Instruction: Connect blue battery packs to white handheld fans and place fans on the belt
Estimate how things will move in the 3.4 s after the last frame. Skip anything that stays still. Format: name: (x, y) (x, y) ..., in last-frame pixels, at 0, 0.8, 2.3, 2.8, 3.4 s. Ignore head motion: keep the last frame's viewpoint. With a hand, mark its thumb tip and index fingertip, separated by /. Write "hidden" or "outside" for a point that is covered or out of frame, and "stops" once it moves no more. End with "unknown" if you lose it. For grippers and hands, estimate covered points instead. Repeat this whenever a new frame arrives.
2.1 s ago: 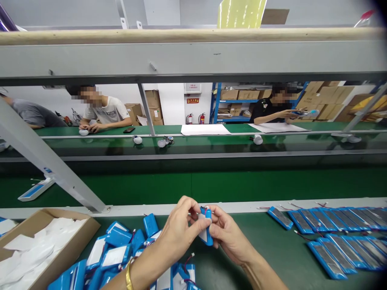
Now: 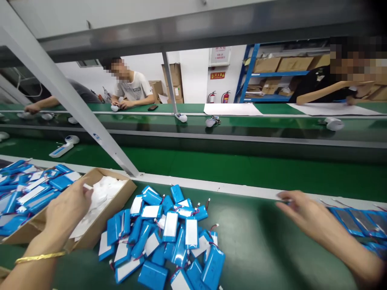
blue battery pack: (192, 233) (204, 205) (211, 206) stops
left hand: (92, 187)/(93, 179) (202, 209)/(195, 215) (210, 192)/(206, 201) (208, 191)/(205, 201) (213, 194)/(207, 200)
right hand: (277, 205)/(276, 200) (202, 208)/(198, 196) (208, 208)/(207, 189) (209, 207)/(206, 189) (214, 207)/(206, 190)

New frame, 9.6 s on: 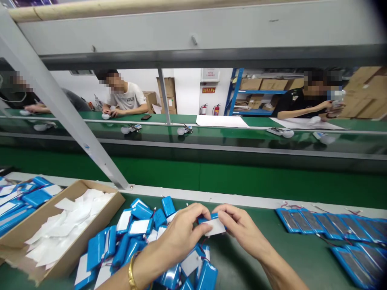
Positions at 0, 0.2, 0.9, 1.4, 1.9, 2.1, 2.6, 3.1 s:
blue battery pack: (213, 225) (222, 224) (226, 232) (228, 232) (226, 232) (225, 230) (225, 219) (230, 220)
left hand: (210, 226)/(209, 222) (219, 219)/(214, 218) (233, 235)/(223, 230) (233, 224)/(223, 227) (234, 223)/(222, 227) (231, 219)/(224, 226) (222, 221)/(225, 206) (222, 230)/(232, 216)
right hand: (218, 214)/(214, 219) (233, 230)/(219, 205) (229, 230)/(223, 215) (233, 232)/(224, 214) (231, 231)/(224, 214) (233, 228)/(224, 211) (229, 225)/(226, 205) (230, 225)/(230, 205)

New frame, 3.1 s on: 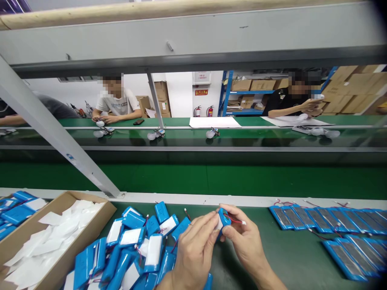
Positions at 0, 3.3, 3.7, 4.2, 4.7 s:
blue battery pack: (222, 223) hidden (275, 218) stops
blue battery pack: (181, 229) (181, 229) (183, 233) (198, 207) (203, 215)
left hand: (214, 235)/(222, 219) (41, 230)/(27, 245) (102, 209)/(100, 203) (191, 210)/(187, 211) (210, 226)/(199, 220)
right hand: (221, 229)/(221, 208) (258, 220)/(251, 210) (188, 236)/(181, 231) (200, 213)/(195, 199) (204, 226)/(195, 202)

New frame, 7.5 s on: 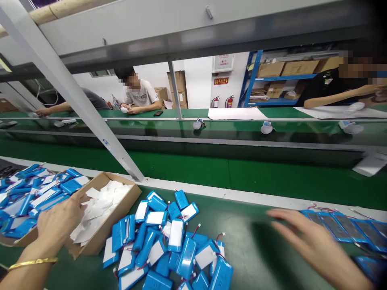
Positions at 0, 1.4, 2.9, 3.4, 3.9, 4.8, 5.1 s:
blue battery pack: (189, 212) (227, 221) (288, 218) hidden hidden (252, 207) (245, 213)
white handheld fan: (372, 164) (372, 164) (372, 164) (311, 136) (311, 147) (278, 201) (261, 195)
left hand: (88, 196)/(85, 195) (233, 222)/(220, 219) unknown
right hand: (279, 226)/(271, 218) (231, 214)/(219, 203) (300, 200)/(284, 210) unknown

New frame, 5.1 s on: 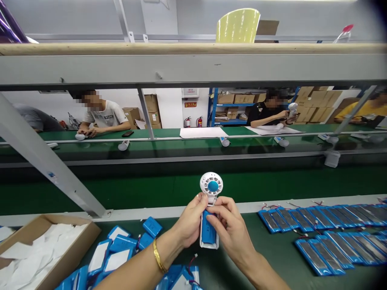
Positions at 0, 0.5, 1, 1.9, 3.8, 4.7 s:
blue battery pack: (209, 228) (188, 196) (179, 195) (147, 191) stops
white handheld fan: (210, 208) (187, 186) (171, 179) stops
blue battery pack: (177, 289) (177, 289) (183, 267) (209, 228) (257, 218) (253, 219)
blue battery pack: hidden hidden hidden hidden (198, 248) (192, 228)
left hand: (208, 194)/(213, 196) (190, 179)/(191, 182) (178, 194)/(179, 187) (214, 233)/(202, 227) (112, 218)/(112, 208) (192, 225)/(188, 222)
right hand: (212, 216)/(206, 214) (194, 242)/(189, 232) (192, 265)/(187, 259) (211, 218)/(205, 211) (256, 211)/(245, 212) (196, 216)/(189, 212)

